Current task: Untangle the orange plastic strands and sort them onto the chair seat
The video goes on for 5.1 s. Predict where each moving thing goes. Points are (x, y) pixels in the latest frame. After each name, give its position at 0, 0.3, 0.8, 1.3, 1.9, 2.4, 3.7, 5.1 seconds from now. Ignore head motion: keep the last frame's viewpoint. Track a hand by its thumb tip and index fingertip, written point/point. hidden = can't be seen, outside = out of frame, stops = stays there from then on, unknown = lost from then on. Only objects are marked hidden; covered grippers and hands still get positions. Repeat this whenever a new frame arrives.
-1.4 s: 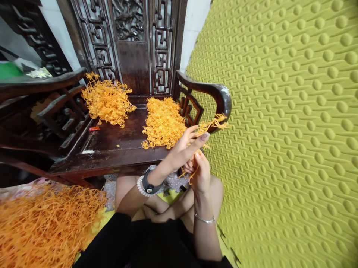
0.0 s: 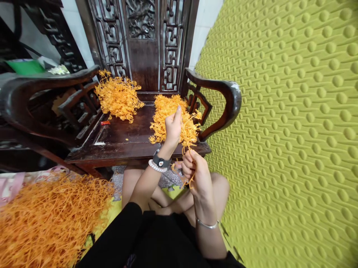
orange plastic branched strand: (187, 149) (204, 152) (204, 156) (211, 153) (198, 157) (186, 158) (214, 173) hidden
left hand: (179, 104)/(175, 122) (162, 90)/(160, 103) (172, 107)/(174, 111) (191, 107)/(183, 108) (206, 137)/(199, 144) (189, 115)/(180, 121) (185, 106)/(183, 105) (18, 237)/outside
right hand: (189, 150)/(193, 165) (211, 161)/(214, 181) (215, 159)/(216, 179) (222, 163)/(222, 181) (205, 161)/(210, 178) (185, 158)/(190, 173) (222, 178)/(221, 197) unknown

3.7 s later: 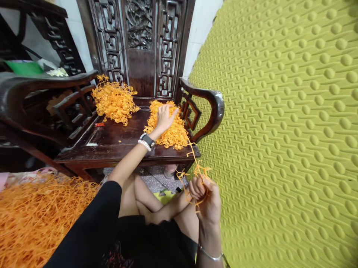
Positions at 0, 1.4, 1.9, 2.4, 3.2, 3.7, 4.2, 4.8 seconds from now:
orange plastic branched strand: hidden hidden hidden hidden hidden (105, 79) (99, 22) (88, 44)
left hand: (176, 111)/(175, 110) outside (107, 209)/(108, 202) unknown

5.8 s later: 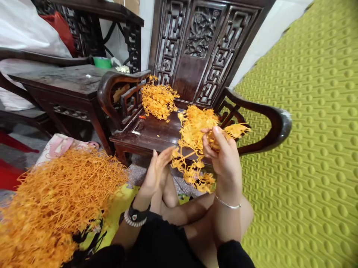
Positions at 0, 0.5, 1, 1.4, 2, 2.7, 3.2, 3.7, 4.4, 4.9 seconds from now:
orange plastic branched strand: (199, 153) (207, 163) (220, 177) (234, 180) (213, 165) (194, 171) (192, 175) (199, 172) (198, 179) (218, 185)
left hand: (156, 149)/(176, 148) (183, 146)/(186, 147) (184, 143)/(188, 155) (179, 150)/(178, 159) (217, 156)/(223, 149) (193, 129)/(190, 137) (180, 129)/(172, 139) (211, 136)/(206, 145) (196, 128)/(185, 138) (207, 97)/(203, 106)
right hand: (213, 126)/(202, 133) (241, 141)/(231, 146) (252, 153)/(239, 152) (284, 166)/(244, 146) (218, 164)/(206, 148) (191, 172)/(186, 174) (185, 182)/(176, 192) (194, 169)/(193, 177) (201, 164)/(199, 180) (231, 173)/(229, 193)

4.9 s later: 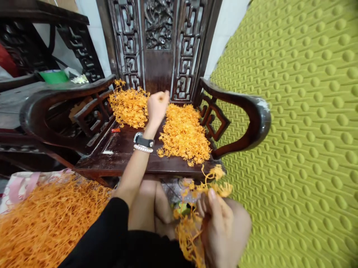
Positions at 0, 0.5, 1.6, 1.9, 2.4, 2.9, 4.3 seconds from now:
orange plastic branched strand: (196, 208) (205, 194) (204, 185) (199, 186) (183, 195) (205, 191) (189, 211)
left hand: (173, 95)/(170, 107) (192, 112)/(190, 112) (193, 184)/(178, 147) (176, 151)/(179, 158) (162, 125)/(165, 140) (178, 139)/(187, 139) (169, 130)/(182, 149)
right hand: (208, 190)/(210, 215) (213, 175)/(215, 195) (192, 172)/(188, 169) (188, 173)/(182, 171) (182, 185)/(173, 180) (205, 169)/(203, 162) (202, 183)/(192, 191)

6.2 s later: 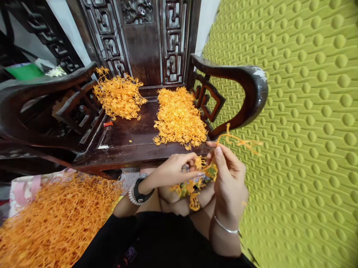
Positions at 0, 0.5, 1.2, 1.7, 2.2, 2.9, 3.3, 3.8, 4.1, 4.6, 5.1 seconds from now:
orange plastic branched strand: (204, 173) (189, 183) (178, 176) (164, 174) (164, 169) (163, 172) (158, 179) (184, 194) (194, 192) (189, 201) (187, 187)
left hand: (204, 177)/(198, 169) (186, 180)/(190, 181) (164, 151)/(177, 166) (164, 150)/(186, 159) (149, 150)/(175, 153) (140, 151)/(147, 146) (137, 146)/(146, 158) (167, 121)/(155, 141) (189, 115)/(178, 132) (176, 89)/(175, 100) (178, 100)/(177, 109)
right hand: (215, 149)/(208, 143) (198, 184)/(196, 167) (183, 168)/(201, 134) (180, 167)/(177, 153) (176, 174)/(175, 181) (160, 179)/(156, 181) (155, 185)/(169, 204) (188, 193)/(201, 222) (200, 182)/(209, 211) (210, 178)/(210, 203) (204, 155)/(193, 155)

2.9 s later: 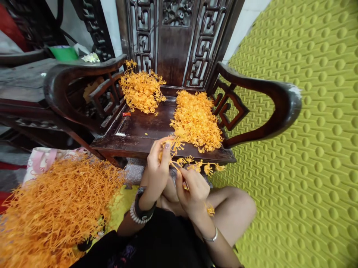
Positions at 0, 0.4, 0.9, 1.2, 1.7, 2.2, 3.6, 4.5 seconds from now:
orange plastic branched strand: (185, 167) (180, 173) (208, 190) (216, 191) (207, 199) (207, 185) (193, 190) (191, 197)
left hand: (167, 143)/(171, 141) (166, 138)/(170, 151) (202, 120)/(185, 136) (220, 119)/(206, 133) (204, 93)/(200, 103) (200, 104)/(196, 112) (196, 142)/(204, 143) (200, 82)/(191, 105)
right hand: (179, 173)/(175, 174) (174, 178)/(187, 197) (209, 190)/(219, 220) (222, 183)/(227, 211) (233, 182)/(227, 205) (229, 159)/(216, 157) (208, 160)/(202, 172) (220, 166)/(215, 190)

